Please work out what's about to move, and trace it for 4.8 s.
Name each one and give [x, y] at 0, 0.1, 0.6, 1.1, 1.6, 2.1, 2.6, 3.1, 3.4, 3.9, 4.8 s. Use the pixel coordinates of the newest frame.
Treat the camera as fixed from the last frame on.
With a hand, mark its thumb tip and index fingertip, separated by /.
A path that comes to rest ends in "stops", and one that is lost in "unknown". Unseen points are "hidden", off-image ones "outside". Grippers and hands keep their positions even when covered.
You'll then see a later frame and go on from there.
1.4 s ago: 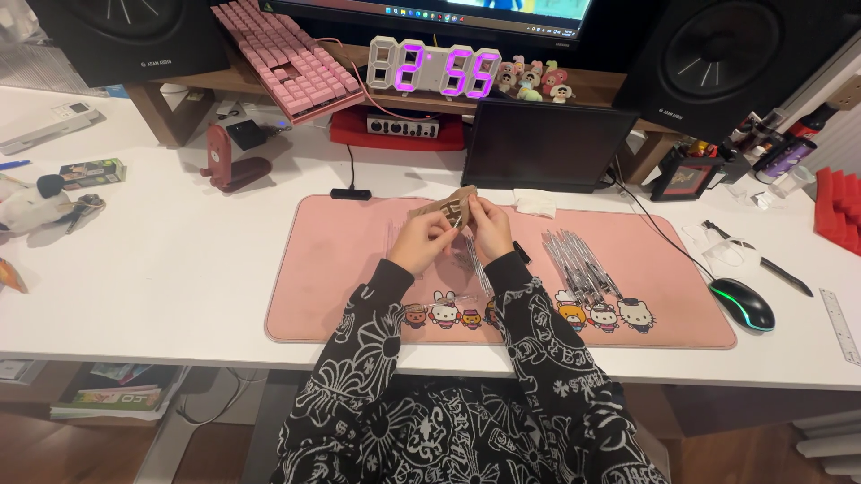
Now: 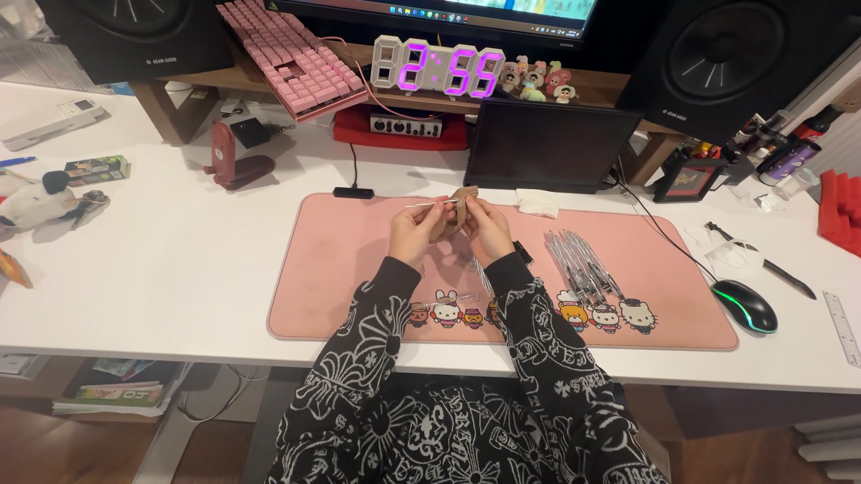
thin white stick: [432, 204] [436, 202] [450, 194] [464, 185] [463, 185] [466, 186] [465, 186] [467, 186] [469, 187] [472, 190] [465, 188]
left hand: [445, 203]/[445, 197] [441, 201]/[442, 196] [439, 204]/[444, 210] [450, 214]/[449, 215] [452, 220]/[448, 219] stops
right hand: [465, 195]/[460, 198] [466, 196]/[461, 199] [464, 196]/[457, 196] [453, 202]/[446, 203] [450, 204]/[446, 201] [454, 201]/[449, 206] [447, 205]/[443, 208] [467, 195]/[461, 198] [451, 205]/[447, 207] [464, 199]/[458, 201] [446, 208]/[445, 207]

